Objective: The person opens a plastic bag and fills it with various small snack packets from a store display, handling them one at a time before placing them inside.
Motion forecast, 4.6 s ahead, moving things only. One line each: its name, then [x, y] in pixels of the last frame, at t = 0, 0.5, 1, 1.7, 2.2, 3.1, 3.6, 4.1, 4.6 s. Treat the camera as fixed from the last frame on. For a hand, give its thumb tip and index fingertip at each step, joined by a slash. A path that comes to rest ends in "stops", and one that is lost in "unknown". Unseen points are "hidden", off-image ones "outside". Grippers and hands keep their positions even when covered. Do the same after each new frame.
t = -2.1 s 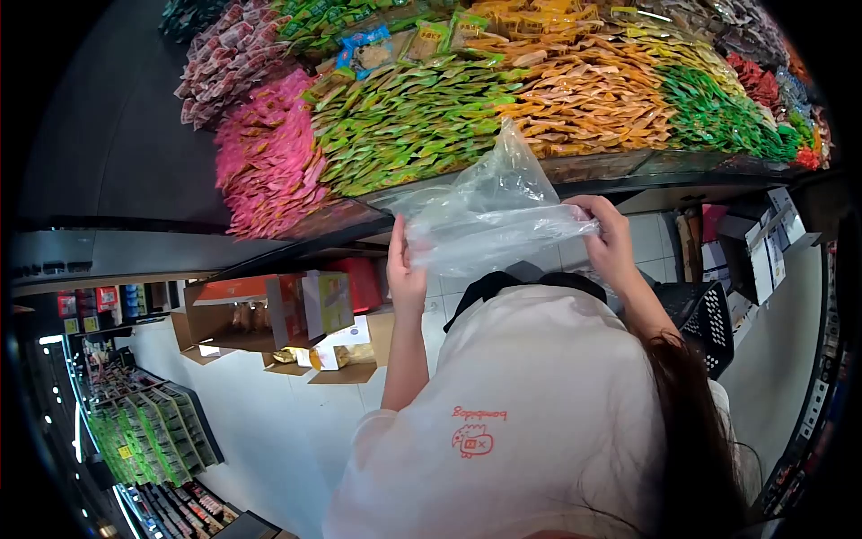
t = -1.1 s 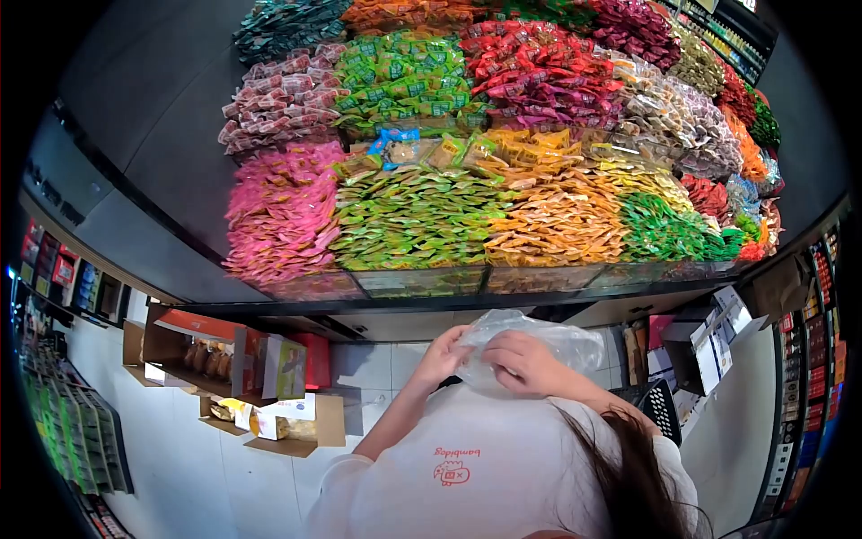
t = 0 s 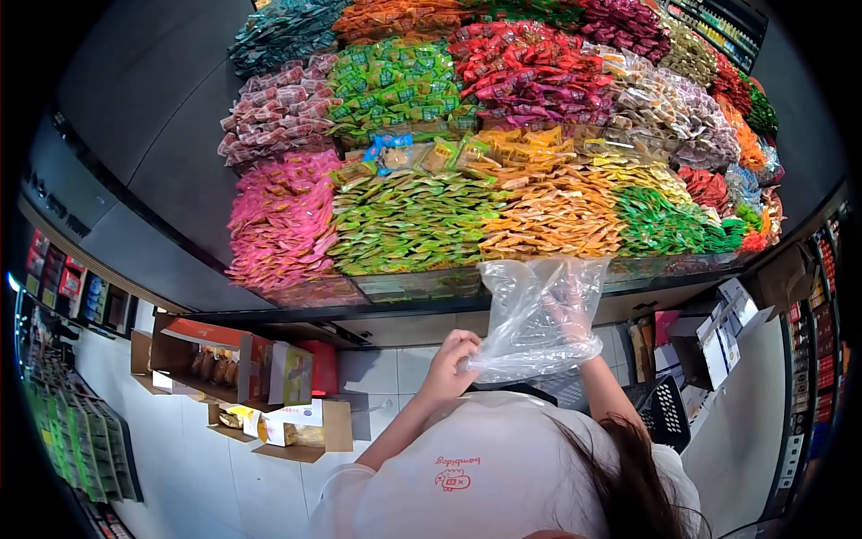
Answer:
clear plastic bag: [536, 321] [542, 333] [532, 334] [463, 321] [512, 256] [450, 186] [403, 203] [401, 206] [403, 198]
left hand: [476, 367]/[480, 351] [481, 379]/[489, 359] [459, 358]/[465, 339] [413, 315]/[415, 275] [440, 284]/[457, 270] [391, 228]/[401, 180] [342, 232]/[341, 188] [345, 229]/[340, 192] [356, 219]/[342, 185]
right hand: [547, 299]/[569, 262] [550, 302]/[568, 265] [543, 322]/[556, 275] [484, 364]/[466, 324] [536, 279]/[509, 234] [477, 217]/[445, 181] outside [575, 35]/[564, 15] outside

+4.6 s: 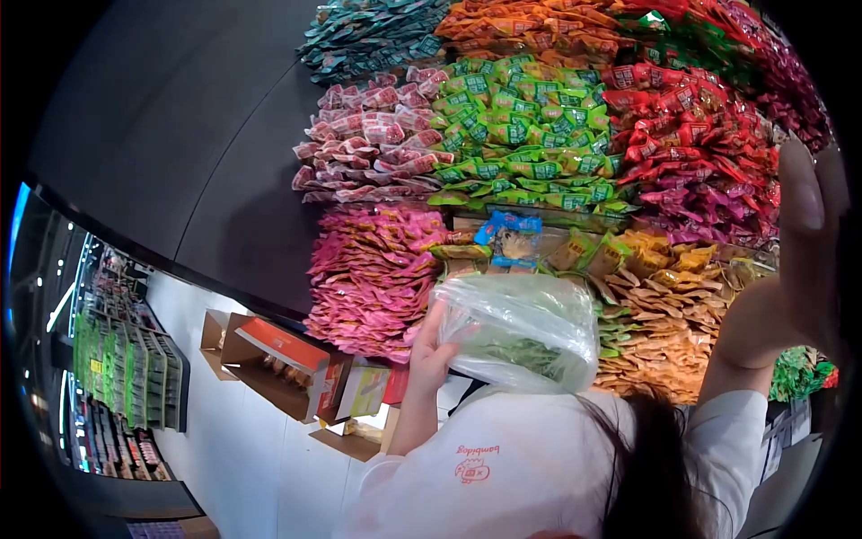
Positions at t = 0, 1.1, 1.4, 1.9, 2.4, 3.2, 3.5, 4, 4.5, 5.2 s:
clear plastic bag: [517, 333] [539, 320] [528, 309] [520, 276] [512, 281] [431, 311] [417, 305] [389, 308] [425, 315] [428, 328]
red and white snack packet: hidden hidden hidden hidden hidden hidden [384, 169] [326, 231] [324, 268] [326, 265]
red and white snack packet: hidden hidden hidden hidden hidden hidden [393, 161] [340, 234] [354, 267] [332, 294]
left hand: [456, 351]/[444, 295] [477, 340]/[496, 295] [438, 310]/[461, 276] [466, 282]/[474, 249] [463, 283]/[466, 251] [354, 309]/[353, 281] [347, 308]/[343, 282] [317, 296]/[295, 270] [336, 273]/[344, 253] [323, 267]/[337, 260]

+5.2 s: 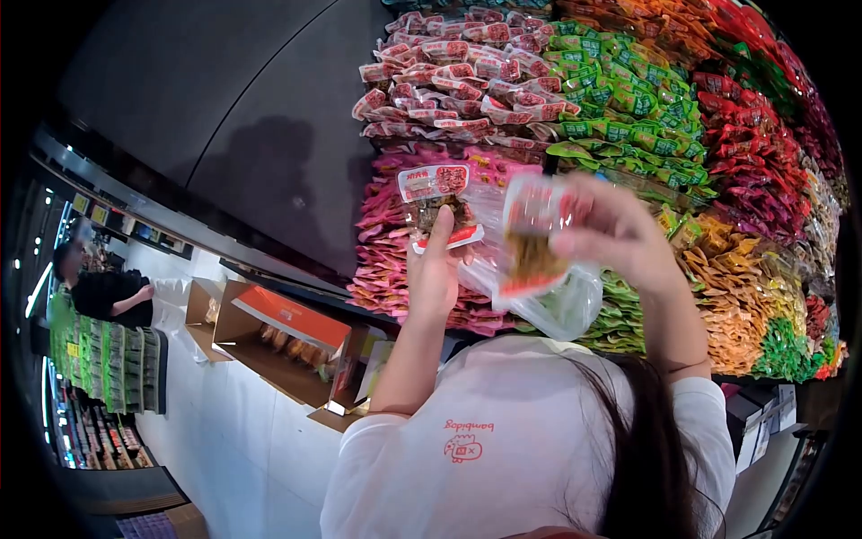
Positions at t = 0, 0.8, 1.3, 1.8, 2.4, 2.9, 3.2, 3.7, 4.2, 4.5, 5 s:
clear plastic bag: [545, 294] [497, 255] [497, 255] [497, 255] [493, 279] [486, 294] [500, 268] [500, 215] [510, 218] [518, 223] [520, 224]
red and white snack packet: [439, 208] hidden hidden hidden [511, 278] [536, 261] [484, 289] [488, 205] [482, 219] [484, 224] [497, 226]
red and white snack packet: [533, 240] [521, 216] [522, 221] [522, 223] [520, 306] [537, 289] [509, 310] [507, 230] [499, 234] [519, 228] [531, 215]
left hand: [439, 209]/[452, 202] [410, 459]/[411, 461] [366, 499]/[352, 524] [357, 484]/[344, 514] [459, 285]/[462, 271] [461, 331]/[455, 309] [453, 315]/[454, 267] [436, 241]/[424, 194] [441, 245]/[432, 197] [448, 243]/[444, 195] [486, 253]/[483, 189]
right hand: [557, 226]/[542, 193] [529, 217]/[523, 190] [530, 224]/[525, 196] [530, 226]/[525, 200] [532, 315]/[524, 292] [531, 306]/[532, 275] [509, 320]/[504, 302] [509, 239]/[505, 217] [502, 237]/[481, 205] [534, 228]/[522, 201] [552, 259]/[538, 193]

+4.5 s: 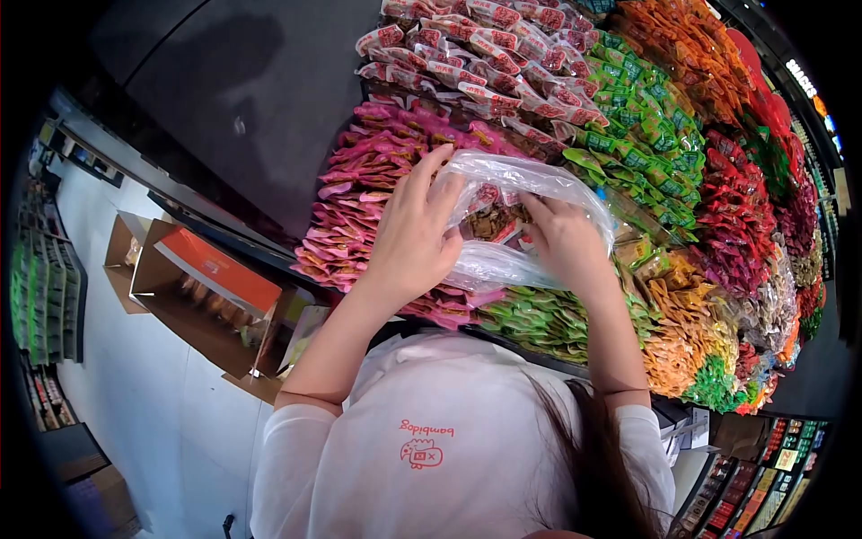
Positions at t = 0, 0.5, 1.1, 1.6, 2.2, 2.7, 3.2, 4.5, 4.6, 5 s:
clear plastic bag: [512, 218] [515, 218] [498, 216] [507, 211] [513, 215] [510, 208] [554, 216] [564, 227] [574, 222] [567, 217]
red and white snack packet: [482, 213] [493, 217] [493, 217] [495, 215] [495, 216] [485, 210] [527, 208] [524, 221] stops
red and white snack packet: [512, 224] [528, 213] [528, 213] [529, 210] [528, 208] [519, 209] [551, 222] [552, 225] stops
left hand: [447, 227]/[461, 173] [480, 247]/[500, 176] [455, 239]/[471, 174] [463, 221]/[478, 160] [481, 213]/[474, 155] [486, 193]/[467, 140] [532, 194]/[538, 148] [529, 238]/[559, 200] [547, 221]/[571, 192] outside
right hand: [533, 229]/[527, 197] [538, 263]/[547, 195] [544, 265]/[557, 222] [553, 258]/[570, 230] [564, 249]/[586, 212] [567, 233]/[579, 198] [596, 262]/[602, 232] [577, 258]/[602, 222] [585, 259]/[609, 225] [587, 258]/[605, 229]

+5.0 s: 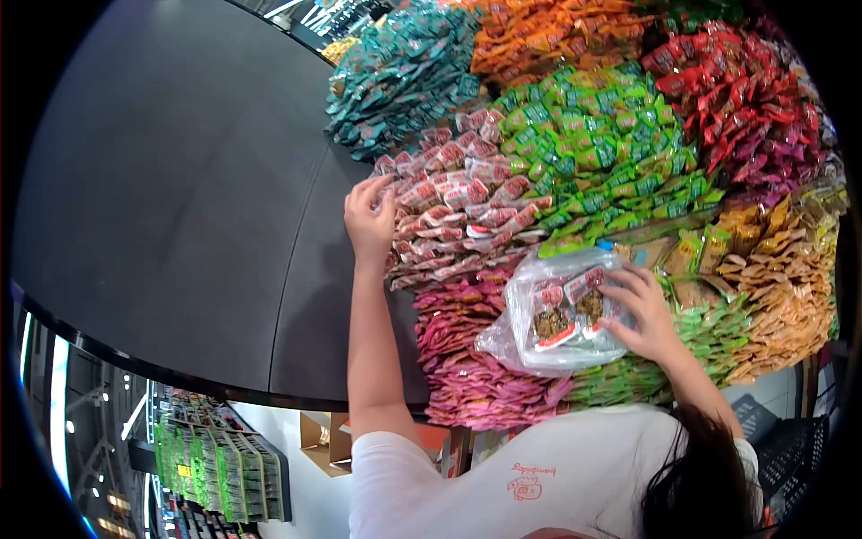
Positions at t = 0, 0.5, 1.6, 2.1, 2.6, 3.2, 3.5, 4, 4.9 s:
teal snack packet: hidden hidden [343, 82] [310, 80] [589, 273] [596, 339] [599, 348] [591, 345] [555, 263]
teal snack packet: hidden hidden [338, 83] [307, 85] [548, 221] [576, 286] [572, 296] [555, 291] [551, 308]
left hand: [390, 191]/[388, 177] [367, 103]/[354, 77] [357, 95]/[362, 70] [314, 92]/[299, 72] [536, 261]/[573, 242] [560, 339]/[587, 322] [553, 342]/[584, 327] [550, 332]/[568, 318] [533, 302]/[544, 280]
right hand: [606, 324]/[607, 288] [607, 324]/[608, 290] [606, 325]/[608, 294] [605, 326]/[606, 294] [677, 252]/[618, 226] [591, 336]/[588, 251] [585, 323]/[583, 266] [573, 320]/[565, 270] [563, 286]/[555, 262]

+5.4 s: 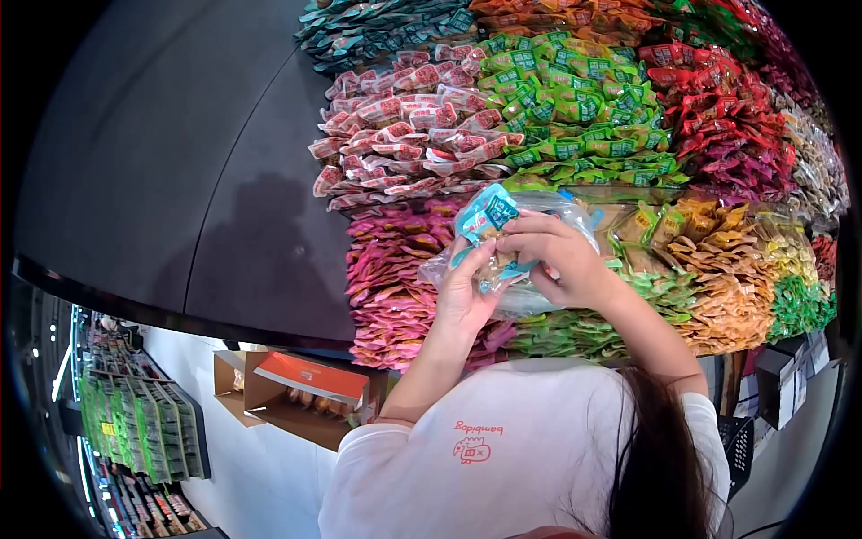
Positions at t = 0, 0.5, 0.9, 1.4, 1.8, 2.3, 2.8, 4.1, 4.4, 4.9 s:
teal snack packet: [501, 232] [513, 240] [507, 237] [510, 238] [506, 237] [508, 232] [559, 226] [517, 232] [528, 216] [528, 216]
teal snack packet: [474, 232] [474, 219] [468, 213] [468, 213] [462, 210] [460, 213] [483, 229] [456, 234] [501, 278] [499, 259]
left hand: [484, 242]/[487, 219] [501, 250]/[480, 205] [494, 250]/[470, 202] [486, 250]/[473, 202] [483, 247]/[466, 200] [487, 243]/[464, 203] [489, 247]/[475, 211] [456, 246]/[444, 227] [506, 291]/[509, 284] [486, 272]/[481, 281]
right hand: [530, 269]/[522, 255] [526, 240]/[538, 214] [531, 252]/[533, 214] [535, 249]/[532, 206] [538, 255]/[532, 206] [512, 270]/[520, 192] [549, 236]/[546, 193] [519, 233]/[529, 201] [518, 259]/[497, 243] [522, 242]/[506, 245]

